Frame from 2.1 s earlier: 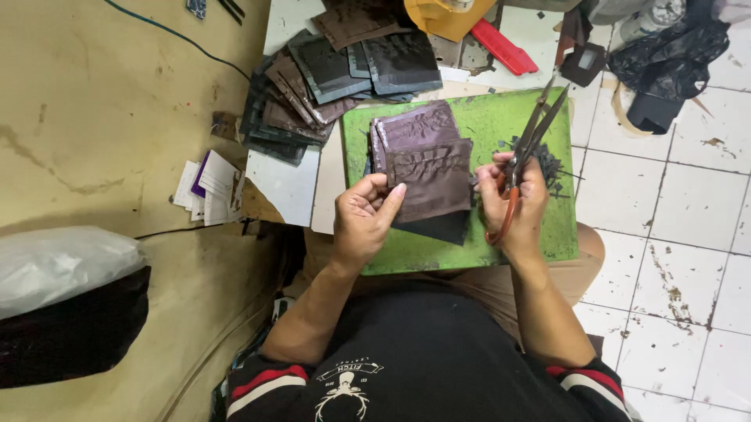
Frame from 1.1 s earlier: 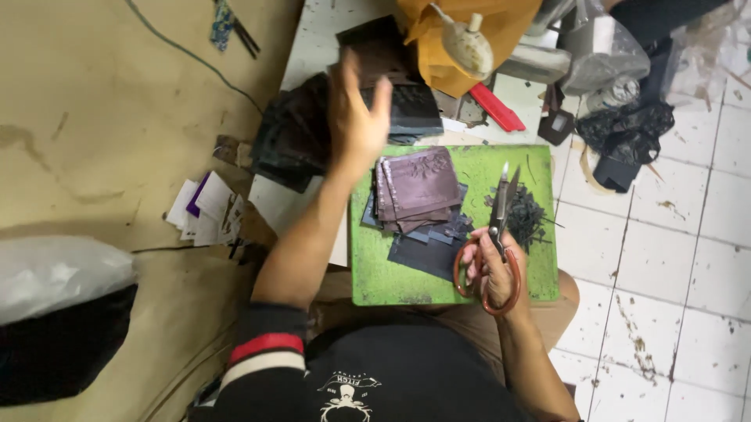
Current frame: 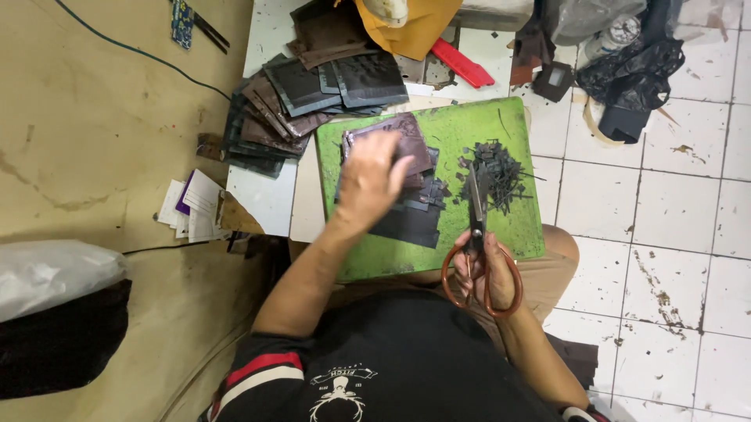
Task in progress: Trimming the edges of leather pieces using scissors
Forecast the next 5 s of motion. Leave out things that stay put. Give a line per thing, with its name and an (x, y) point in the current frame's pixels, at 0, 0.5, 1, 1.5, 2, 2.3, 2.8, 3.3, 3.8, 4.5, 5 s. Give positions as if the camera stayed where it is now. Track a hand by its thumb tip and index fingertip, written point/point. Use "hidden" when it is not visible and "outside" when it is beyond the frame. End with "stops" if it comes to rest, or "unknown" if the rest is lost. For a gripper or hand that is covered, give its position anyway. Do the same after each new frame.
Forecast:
scissors with orange handles: (478, 239) (459, 230) (469, 173) (480, 157) (477, 151) (472, 147) (403, 189) (395, 187) (398, 186) (405, 187) (397, 199)
brown leather piece: (395, 145) (391, 148) (402, 188) (418, 171) (416, 164) (411, 161) (394, 159) stops
left hand: (412, 159)/(405, 140) (387, 160)/(365, 128) (386, 168)/(384, 157) (375, 199)/(378, 182) (375, 197)/(380, 189) (370, 194)/(377, 188) (379, 199)/(383, 190) (384, 202)/(389, 192) stops
right hand: (492, 235)/(457, 240) (470, 224)/(439, 231) (435, 183)/(449, 165) (448, 163)/(462, 151) (447, 156)/(462, 146) (443, 154)/(456, 143) (377, 200)/(396, 183) (377, 197)/(387, 187) (383, 197)/(391, 185) (382, 199)/(393, 188) (388, 197)/(393, 190)

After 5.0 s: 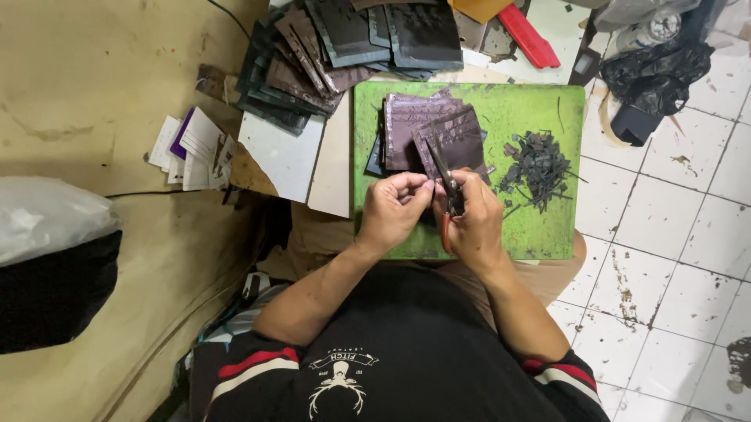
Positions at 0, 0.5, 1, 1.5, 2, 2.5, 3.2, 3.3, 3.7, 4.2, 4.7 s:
scissors with orange handles: (449, 191) (462, 177) (474, 176) (456, 194) (459, 193) (461, 180) (455, 176) (456, 176) (450, 184) (471, 178) (470, 180)
right hand: (439, 187)/(447, 181) (445, 184)/(451, 171) (450, 180)/(461, 170) (440, 191)/(454, 180) (445, 189)/(456, 180) (443, 188)/(453, 178) (437, 179)/(444, 171) (439, 179)/(445, 170) (439, 183)/(453, 173) (445, 176)/(461, 166) (447, 176)/(462, 167)

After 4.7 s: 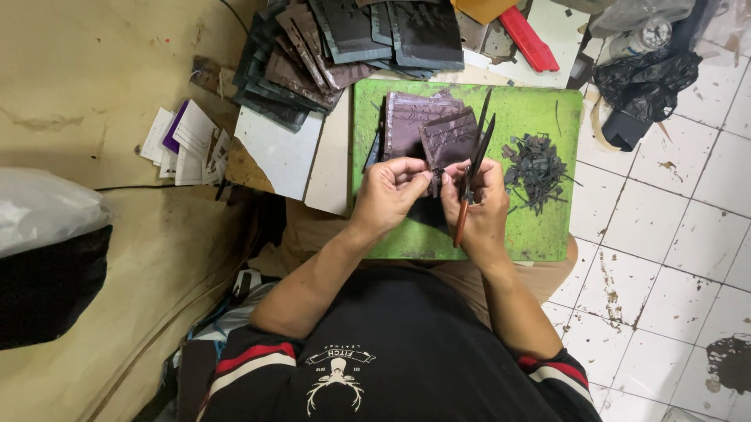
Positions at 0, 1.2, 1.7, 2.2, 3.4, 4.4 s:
scissors with orange handles: (469, 179) (463, 166) (463, 168) (459, 174) (451, 180) (451, 176)

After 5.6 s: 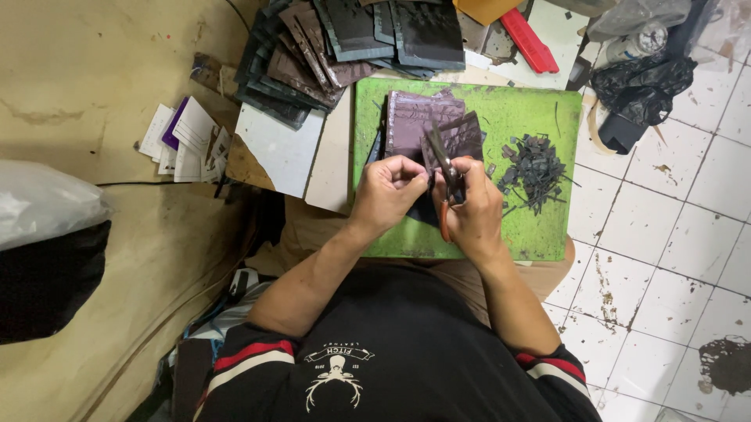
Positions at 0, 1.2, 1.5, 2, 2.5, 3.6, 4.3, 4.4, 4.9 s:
scissors with orange handles: (448, 178) (458, 176) (459, 174) (462, 172) (454, 177) (473, 166) (476, 164) (472, 170) (471, 173)
left hand: (426, 177)/(427, 173) (431, 172)/(435, 161) (430, 165)/(439, 163) (433, 167)/(440, 170) (432, 176)/(434, 167) (433, 173)/(436, 170) (437, 177)/(441, 173) stops
right hand: (440, 177)/(450, 169) (441, 179)/(450, 169) (449, 174)/(460, 164) (441, 175)/(455, 162) (442, 176)/(453, 166) (448, 169)/(463, 158) (444, 168)/(465, 157) (436, 176)/(465, 162) (449, 177)/(465, 165)

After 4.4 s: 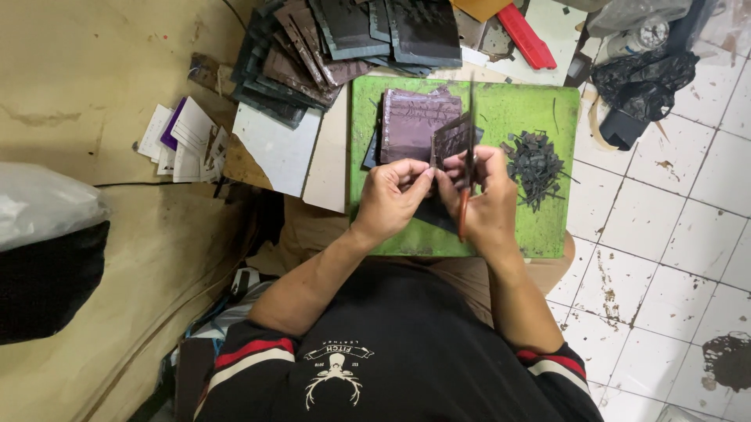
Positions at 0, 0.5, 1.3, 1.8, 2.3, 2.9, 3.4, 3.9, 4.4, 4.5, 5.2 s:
scissors with orange handles: (468, 166) (467, 169) (462, 229) (432, 244) (430, 240) (430, 237) (434, 237) (435, 238) (441, 245) (439, 244) (439, 239)
brown leather piece: (453, 141) (453, 142) (439, 149) (443, 148) (441, 149) (443, 150) stops
left hand: (433, 173)/(437, 169) (435, 174)/(442, 171) (398, 158)/(401, 156) (405, 159)/(407, 156) (404, 161)/(405, 158) (405, 164)/(408, 164) stops
right hand: (433, 173)/(461, 158) (445, 173)/(461, 161) (486, 234)/(444, 236) (460, 241)/(417, 259) (458, 240)/(417, 253) (455, 234)/(413, 249) (460, 231)/(418, 252) (458, 232)/(420, 255) (479, 234)/(426, 260) (475, 235)/(423, 260) (470, 232)/(427, 260)

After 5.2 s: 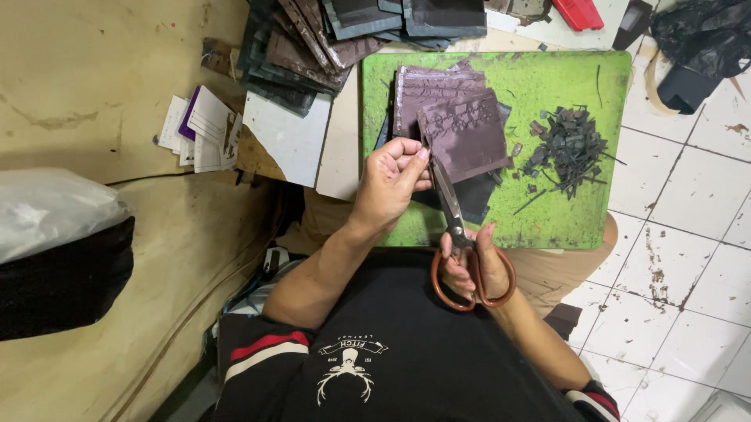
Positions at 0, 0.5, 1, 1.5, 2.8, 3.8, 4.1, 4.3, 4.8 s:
scissors with orange handles: (456, 230) (452, 228) (452, 226) (455, 229) (456, 228) (479, 225) (476, 223) (476, 225) (492, 233)
brown leather piece: (464, 137) (468, 137) (474, 141) (472, 148) (481, 161) (473, 163) (479, 163) stops
left hand: (424, 151)/(427, 151) (423, 156)/(429, 158) (429, 160)/(436, 163) (428, 155)/(433, 155) (435, 166)/(442, 165) (425, 158)/(428, 163) (421, 153)/(420, 159) (483, 168)/(493, 149) (418, 168)/(421, 160)
right hand: (490, 223)/(443, 252) (484, 220)/(434, 245) (479, 218)/(435, 243) (474, 221)/(437, 248) (478, 222)/(436, 245) (506, 217)/(462, 238) (501, 215)/(457, 238) (500, 217)/(456, 238) (517, 222)/(472, 241)

